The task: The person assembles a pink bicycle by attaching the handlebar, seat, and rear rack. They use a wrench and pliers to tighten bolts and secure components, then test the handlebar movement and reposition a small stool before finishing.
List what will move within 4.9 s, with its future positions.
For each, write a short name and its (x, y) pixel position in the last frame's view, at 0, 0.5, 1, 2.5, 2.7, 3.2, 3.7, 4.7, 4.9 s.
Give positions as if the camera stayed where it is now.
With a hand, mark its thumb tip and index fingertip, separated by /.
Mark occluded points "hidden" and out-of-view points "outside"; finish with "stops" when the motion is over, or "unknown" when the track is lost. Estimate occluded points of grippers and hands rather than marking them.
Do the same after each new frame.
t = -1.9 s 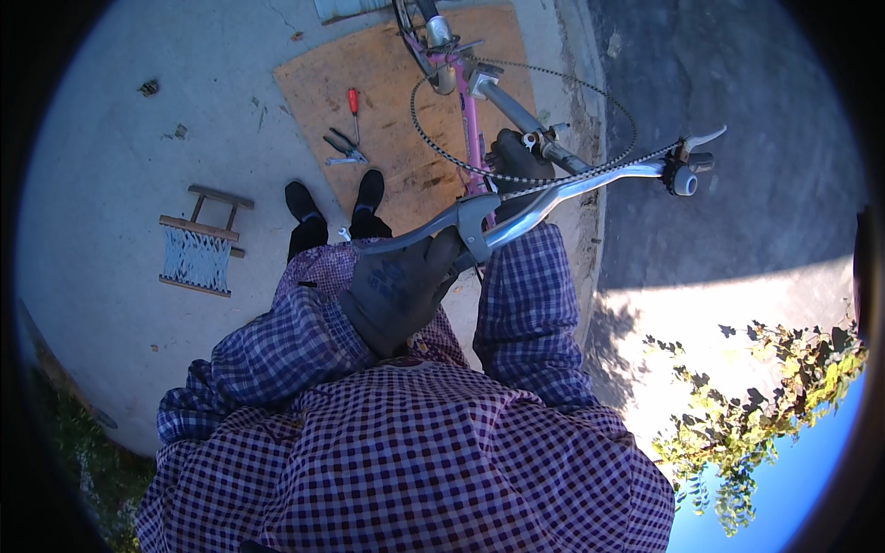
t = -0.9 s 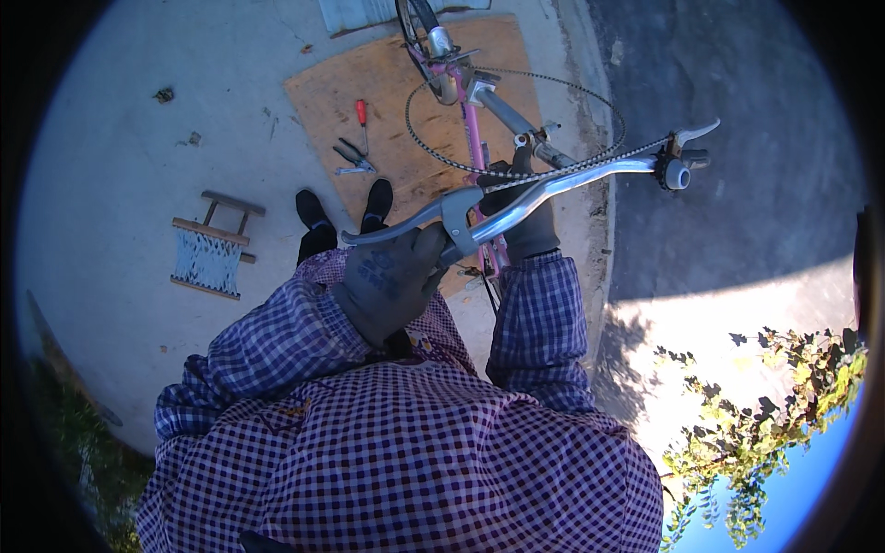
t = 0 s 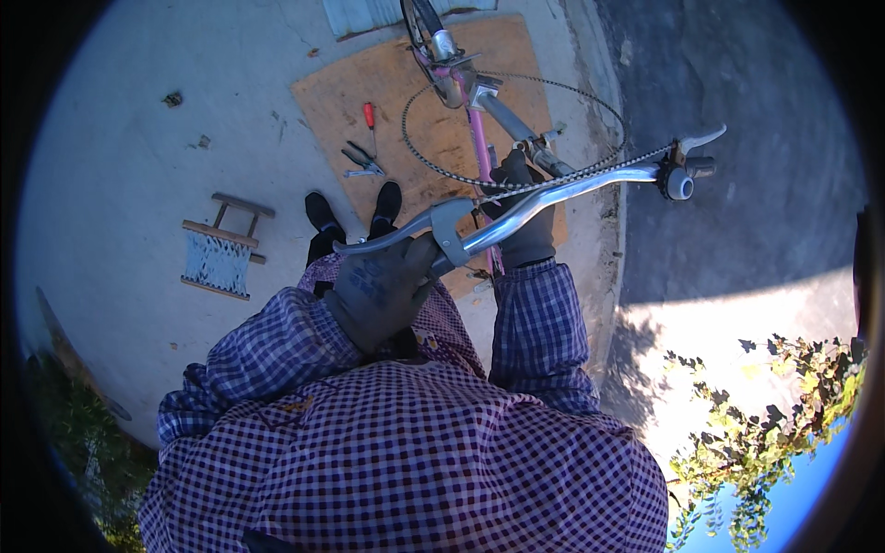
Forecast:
pink folding bicycle: (484, 163) (479, 167) (480, 172) (476, 170) (475, 170) (472, 176) (465, 182) (479, 185) (481, 208)
left hand: (430, 278)/(430, 244) (438, 281)/(436, 235) (437, 284)/(436, 244) (437, 292)/(443, 244) (439, 292)/(443, 245) (433, 289)/(437, 245) (435, 303)/(442, 258) (437, 277)/(439, 234) (425, 284)/(426, 238)
right hand: (515, 156)/(497, 169) (491, 165)/(495, 181) (512, 168)/(491, 186) (528, 170)/(526, 162) (509, 170)/(517, 161) (500, 196)/(521, 175) (495, 207)/(495, 206) (511, 190)/(504, 185) (559, 196)/(555, 188)

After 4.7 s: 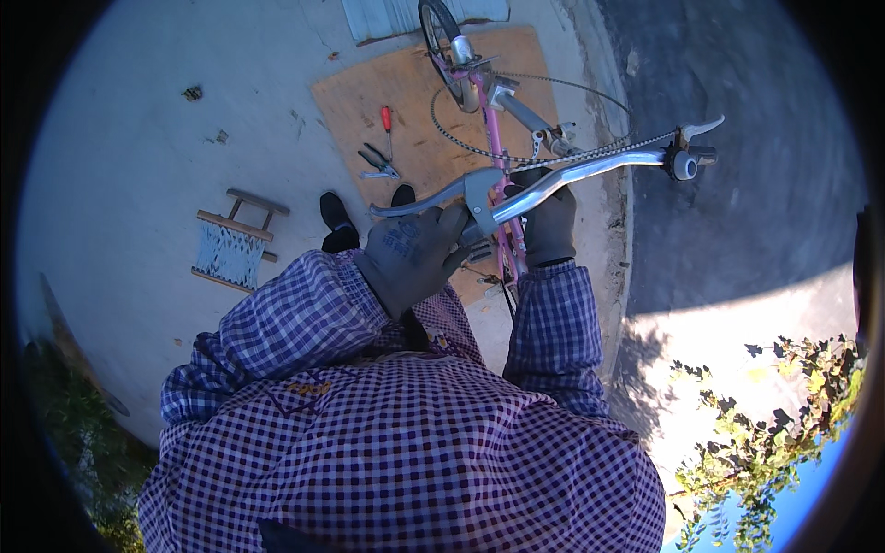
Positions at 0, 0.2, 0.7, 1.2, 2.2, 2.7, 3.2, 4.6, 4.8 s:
pink folding bicycle: (499, 166) (504, 182) (500, 213) (499, 209) (473, 160) (472, 157) (514, 203) (513, 193) (509, 190)
left hand: (458, 253)/(463, 207) (447, 256)/(450, 208) (565, 370)/(616, 316) (542, 343)/(585, 295) (480, 258)/(506, 180) (477, 249)/(501, 180) (419, 232)/(421, 152) (375, 208)/(359, 145) (370, 214)/(358, 162)
right hand: (528, 175)/(521, 172) (575, 180)/(570, 174) (592, 111)/(603, 104) (591, 113)/(596, 109) (605, 123)/(604, 119) (605, 118)/(604, 115) (573, 102)/(575, 104) (655, 123)/(657, 76) (656, 122)/(657, 94)

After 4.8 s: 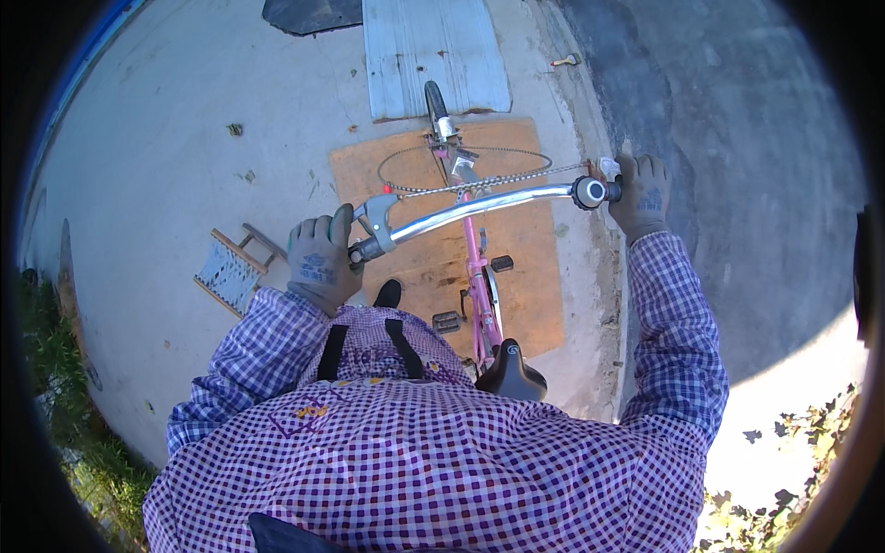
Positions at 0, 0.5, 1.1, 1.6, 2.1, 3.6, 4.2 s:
pink folding bicycle: (472, 246) (471, 247) (461, 253) (453, 254) (445, 257) (452, 260) (452, 259)
left hand: (351, 254)/(346, 206) (349, 253)/(344, 213) (355, 246)/(343, 196) (352, 246)/(341, 216) (359, 240)/(344, 179) (356, 246)/(345, 201) (359, 246)/(350, 203)
right hand: (620, 186)/(618, 158) (621, 184)/(621, 165) (609, 181)/(613, 153) (612, 184)/(619, 168) (615, 176)/(621, 144) (628, 176)/(624, 161) (636, 148)/(637, 138)

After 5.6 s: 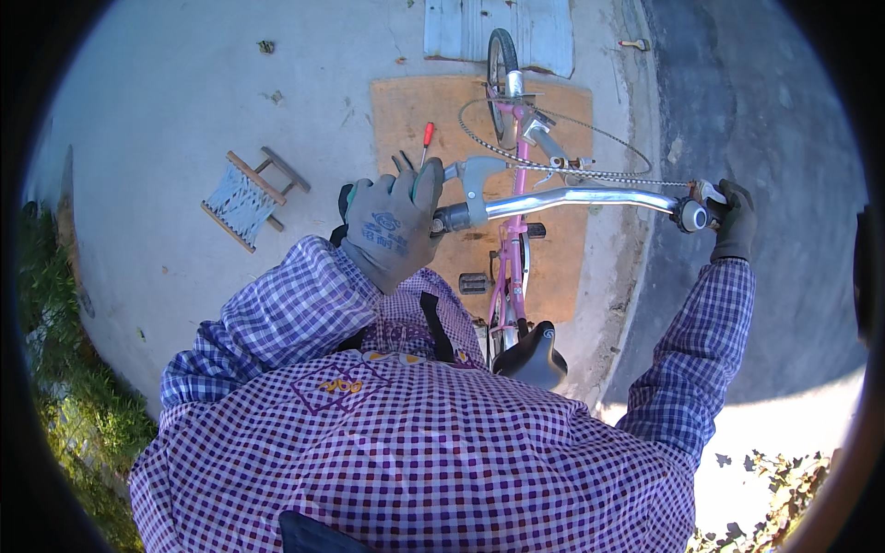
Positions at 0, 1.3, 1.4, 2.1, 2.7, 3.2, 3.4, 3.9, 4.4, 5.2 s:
pink folding bicycle: (516, 221) (523, 212) (522, 213) (522, 214) (563, 254) (563, 245) (567, 241) (557, 247) (558, 255) (562, 264)
left hand: (438, 221)/(431, 164) (496, 284)/(505, 224) (497, 284)/(506, 225) (502, 299)/(513, 227) (487, 266)/(492, 194) (453, 215)/(457, 156) (442, 206)/(440, 146) (412, 189)/(418, 123) (391, 171)/(404, 107) (401, 179)/(411, 120)
right hand: (729, 190)/(724, 180) (753, 230)/(744, 242) (753, 232)/(745, 243) (761, 228)/(745, 243) (744, 203)/(730, 219) (724, 171)/(724, 178) (719, 155)/(723, 160) (600, 288)/(597, 291) (547, 344)/(566, 345) (551, 342)/(569, 344)

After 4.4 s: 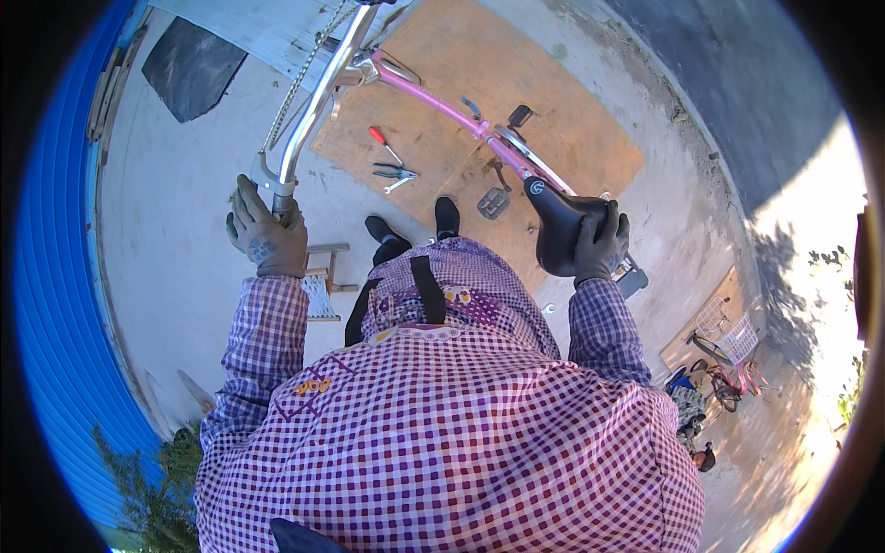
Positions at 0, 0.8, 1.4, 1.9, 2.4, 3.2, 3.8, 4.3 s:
pink folding bicycle: (477, 129) (488, 132) (463, 146) (469, 157) (477, 154) (471, 124) stops
left hand: (287, 205)/(237, 176) (291, 205)/(241, 180) (323, 183)/(265, 154) (295, 172)/(242, 147) (281, 161)/(233, 138) (359, 323)/(346, 323) (351, 344)/(340, 339) (293, 322)/(285, 308)
right hand: (591, 216)/(616, 202) (595, 211)/(618, 199) (601, 207)/(636, 203) (594, 200)/(632, 197) (582, 185)/(619, 179) (577, 182)/(615, 176) (568, 179)/(608, 167) (585, 178)/(627, 170)

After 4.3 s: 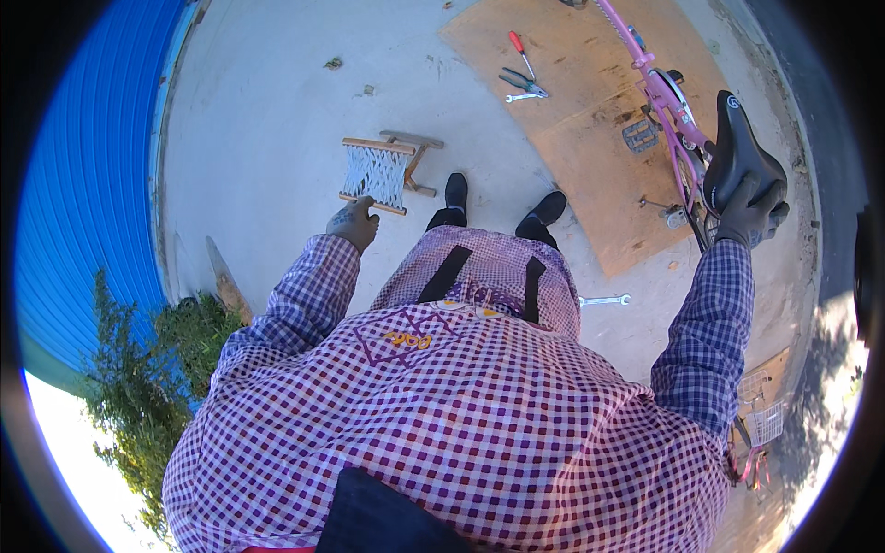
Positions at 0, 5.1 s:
pink folding bicycle: (650, 76) (703, 213)
left hand: (372, 217)/(368, 199) (521, 205)/(528, 202)

